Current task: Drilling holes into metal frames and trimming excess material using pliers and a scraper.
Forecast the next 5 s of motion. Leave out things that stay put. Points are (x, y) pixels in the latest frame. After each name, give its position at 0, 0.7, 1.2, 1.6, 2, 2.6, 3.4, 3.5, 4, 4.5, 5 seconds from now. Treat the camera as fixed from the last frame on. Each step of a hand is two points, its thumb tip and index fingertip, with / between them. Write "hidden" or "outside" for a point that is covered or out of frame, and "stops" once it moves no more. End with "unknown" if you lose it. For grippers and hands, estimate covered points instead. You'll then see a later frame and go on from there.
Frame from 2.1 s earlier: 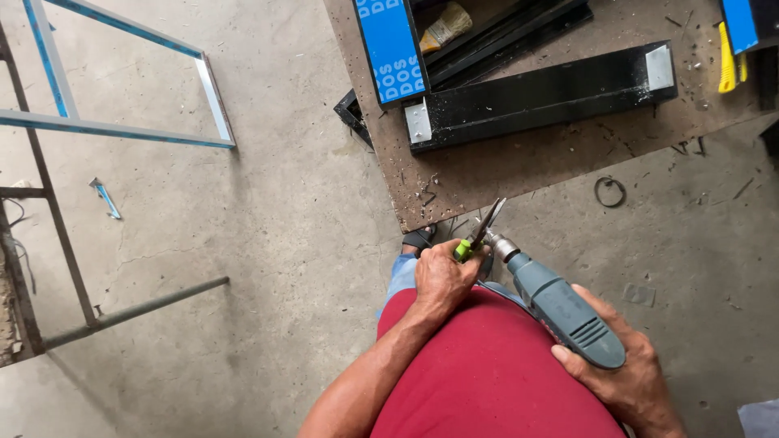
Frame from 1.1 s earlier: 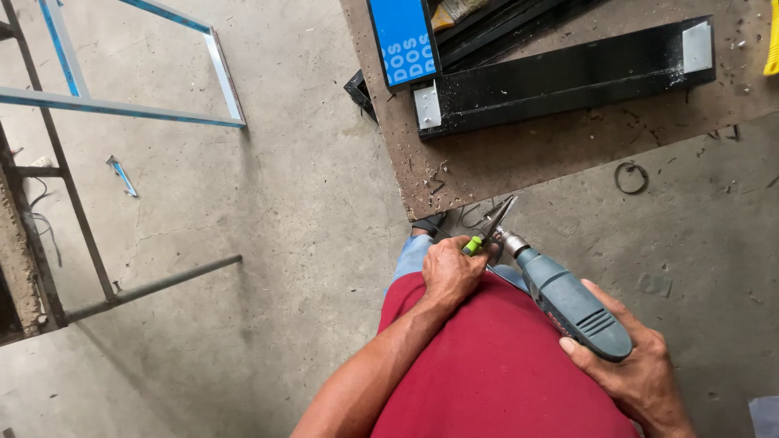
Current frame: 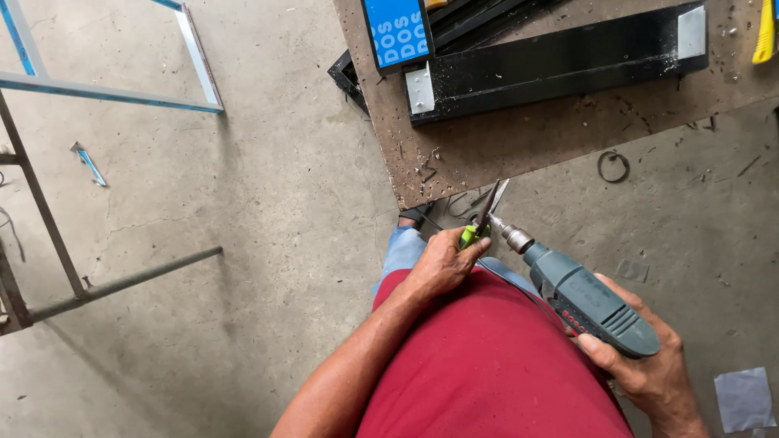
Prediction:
green-handled needle-nose pliers: (481, 223) (485, 225) (485, 222) (486, 223) (487, 223) (486, 225) (486, 231) (488, 232) (434, 227) (489, 214) (497, 222)
blue-grey electric drill: (582, 296) (576, 298) (567, 294) (570, 295) (574, 295) (575, 302) (575, 308) (580, 309) (613, 317) (644, 310) (630, 316)
left hand: (486, 242)/(466, 256) (488, 246)/(472, 256) (492, 238)/(479, 239) (494, 238)/(475, 245) (495, 237)/(477, 243) (493, 239)/(476, 250) (493, 247)/(477, 248) (494, 247)/(477, 247) (437, 218)/(442, 231) (497, 237)/(489, 251) (502, 251)/(472, 265)
right hand: (586, 338)/(601, 280) (576, 341)/(594, 283) (567, 339)/(589, 279) (570, 339)/(592, 281) (573, 341)/(596, 281) (574, 342)/(596, 285) (577, 352)/(597, 291) (581, 351)/(601, 291) (624, 363)/(630, 296) (652, 352)/(662, 283) (635, 362)/(650, 296)

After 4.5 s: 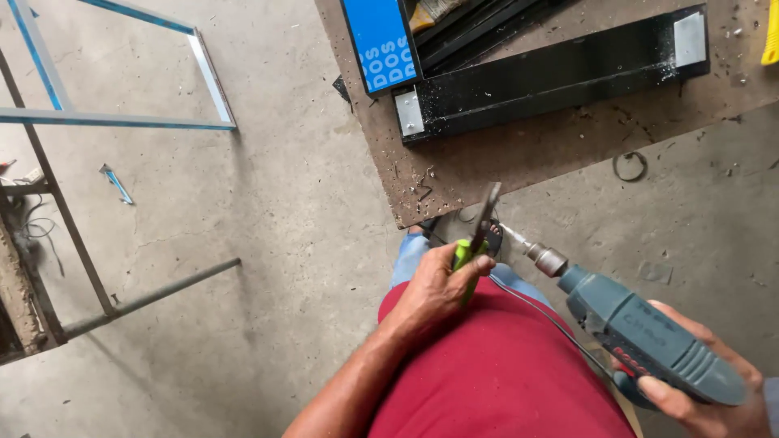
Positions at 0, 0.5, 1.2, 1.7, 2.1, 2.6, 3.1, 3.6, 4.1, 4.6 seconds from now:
green-handled needle-nose pliers: (477, 235) (484, 244) (488, 246) (482, 251) (483, 248) (374, 238) (474, 229) (468, 222) (475, 226) (478, 230)
blue-grey electric drill: (638, 331) (625, 336) (611, 342) (593, 342) (594, 341) (648, 380) (649, 328) (613, 311) (592, 314) (602, 319)
left hand: (486, 258)/(479, 272) (491, 272)/(461, 287) (494, 271)/(470, 283) (491, 266)/(466, 287) (490, 262)/(462, 289) (396, 232)/(405, 251) (489, 250)/(496, 240) (484, 231)/(479, 249) (487, 244)/(486, 231) (488, 247)/(491, 231)
right hand: (646, 376)/(657, 303) (630, 384)/(646, 315) (614, 389)/(631, 326) (592, 387)/(609, 337) (596, 384)/(616, 326) (654, 411)/(647, 352) (653, 379)/(657, 299) (610, 359)/(634, 288) (594, 361)/(606, 308) (601, 365)/(619, 303)

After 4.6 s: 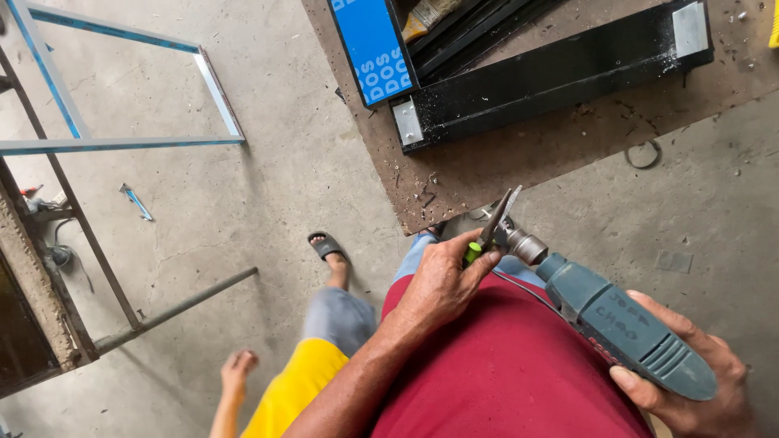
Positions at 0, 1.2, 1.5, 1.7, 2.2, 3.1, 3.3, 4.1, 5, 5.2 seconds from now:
green-handled needle-nose pliers: (486, 237) (473, 236) (352, 217) (436, 222) (498, 239) (505, 246) (503, 245) (500, 258) (497, 269) (497, 268)
blue-grey electric drill: (616, 322) (585, 324) (652, 361) (651, 326) (643, 327) (615, 334) (613, 336) (607, 347) (615, 361) (615, 362)
left hand: (496, 254)/(499, 238) (480, 245)/(466, 258) (377, 206)/(382, 224) (450, 227)/(452, 243) (511, 249)/(478, 275) (516, 264)/(491, 277) (514, 264)/(490, 275) (504, 270)/(496, 271) (506, 280)/(502, 270) (508, 280)/(499, 269)
right hand: (617, 369)/(633, 305) (588, 370)/(606, 310) (645, 403)/(659, 322) (655, 379)/(669, 313) (639, 376)/(665, 309) (617, 380)/(614, 376) (615, 383)/(628, 344) (610, 389)/(609, 370) (618, 402)/(639, 339) (620, 405)/(640, 341)

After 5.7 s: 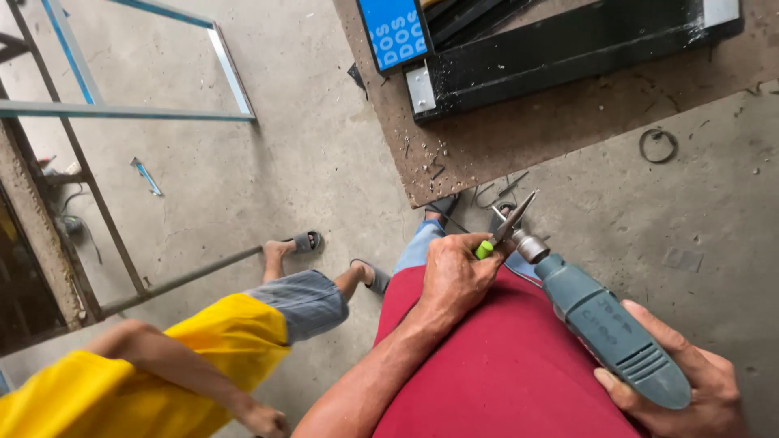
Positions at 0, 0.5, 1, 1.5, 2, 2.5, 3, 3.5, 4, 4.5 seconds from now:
green-handled needle-nose pliers: (500, 234) (499, 241) (478, 242) (457, 230) (461, 227) (469, 230) (474, 227) (471, 230) (479, 234) (486, 235)
blue-grey electric drill: (604, 325) (618, 326) (605, 314) (563, 292) (568, 294) (584, 298) (586, 295) (603, 300) (599, 307) (598, 311)
left hand: (511, 243)/(499, 257) (510, 249)/(497, 237) (490, 251)/(480, 243) (470, 238)/(442, 262) (467, 239)/(460, 253) (479, 239)/(470, 255) (486, 241)/(467, 258) (481, 243)/(474, 236) (487, 248)/(476, 257) (488, 251)/(475, 255)
right hand: (604, 367)/(629, 308) (623, 368)/(633, 328) (620, 364)/(609, 367) (578, 341)/(581, 265) (577, 343)/(586, 271) (593, 345)/(605, 272) (595, 343)/(608, 271) (610, 344)/(624, 275) (608, 353)/(621, 287) (607, 356)/(622, 289)

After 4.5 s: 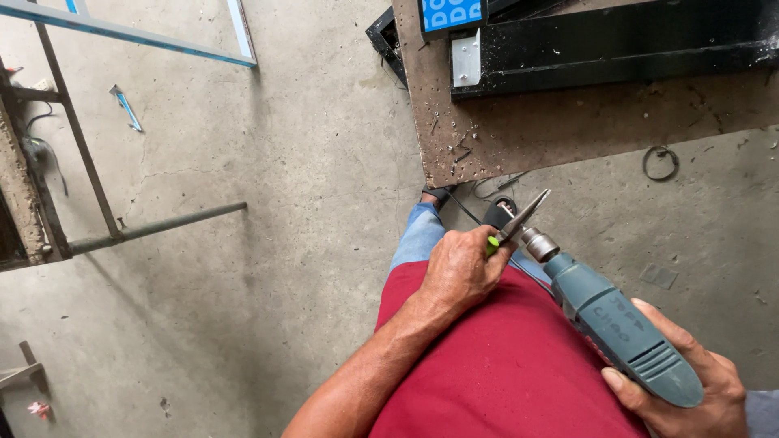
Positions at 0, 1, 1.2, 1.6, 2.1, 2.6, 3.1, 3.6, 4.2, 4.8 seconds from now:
green-handled needle-nose pliers: (506, 231) (509, 234) (507, 237) (506, 237) (503, 243) (498, 236) (483, 218) (499, 230) (505, 225) (511, 225)
blue-grey electric drill: (613, 325) (616, 330) (615, 331) (620, 334) (619, 345) (626, 345) (672, 328) (634, 316) (619, 312) (621, 318)
left hand: (507, 248)/(491, 249) (516, 250)/(510, 250) (513, 249)/(507, 248) (511, 250)/(501, 249) (506, 254)/(495, 253) (505, 247)/(495, 249) (497, 232)/(480, 249) (510, 248)/(489, 261) (522, 244)/(508, 250) (522, 242)/(502, 255)
right hand: (614, 369)/(644, 307) (616, 371)/(643, 315) (616, 371)/(645, 311) (627, 373)/(651, 309) (625, 377)/(646, 316) (626, 383)/(653, 316) (668, 379)/(705, 305) (631, 361)/(661, 304) (618, 355)/(641, 309) (618, 357)/(626, 340)

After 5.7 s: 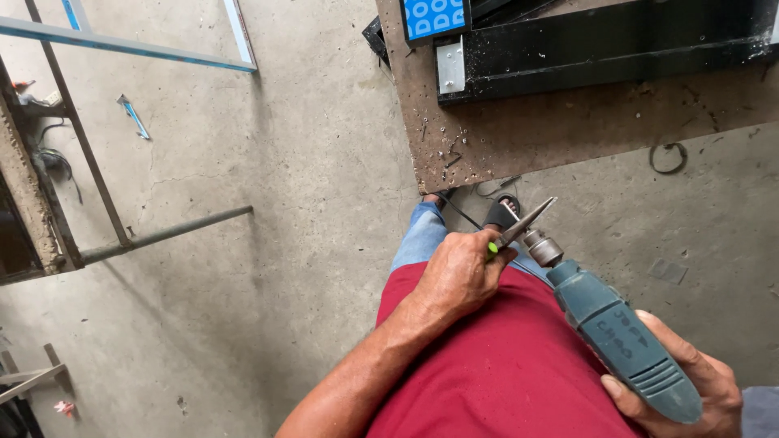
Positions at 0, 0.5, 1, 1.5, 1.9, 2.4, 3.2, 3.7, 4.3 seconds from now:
green-handled needle-nose pliers: (509, 235) (506, 239) (488, 231) (467, 227) (505, 239) (515, 238) (431, 229) (510, 243) (508, 253)
blue-grey electric drill: (615, 335) (609, 339) (603, 335) (657, 335) (628, 332) (619, 333) (684, 351) (662, 351) (618, 355)
left hand: (509, 255)/(495, 252) (517, 263)/(493, 256) (482, 242)/(476, 245) (486, 234)/(476, 251) (518, 254)/(510, 259) (520, 256)/(506, 257) (451, 233)/(451, 245) (525, 263)/(504, 270) (520, 270)/(507, 261)
right hand: (613, 373)/(637, 332) (609, 373)/(625, 340) (602, 377)/(627, 327) (648, 385)/(643, 387) (624, 377)/(660, 319) (614, 374)/(648, 323) (674, 396)/(694, 363) (677, 400)/(647, 400) (622, 394)/(635, 372)

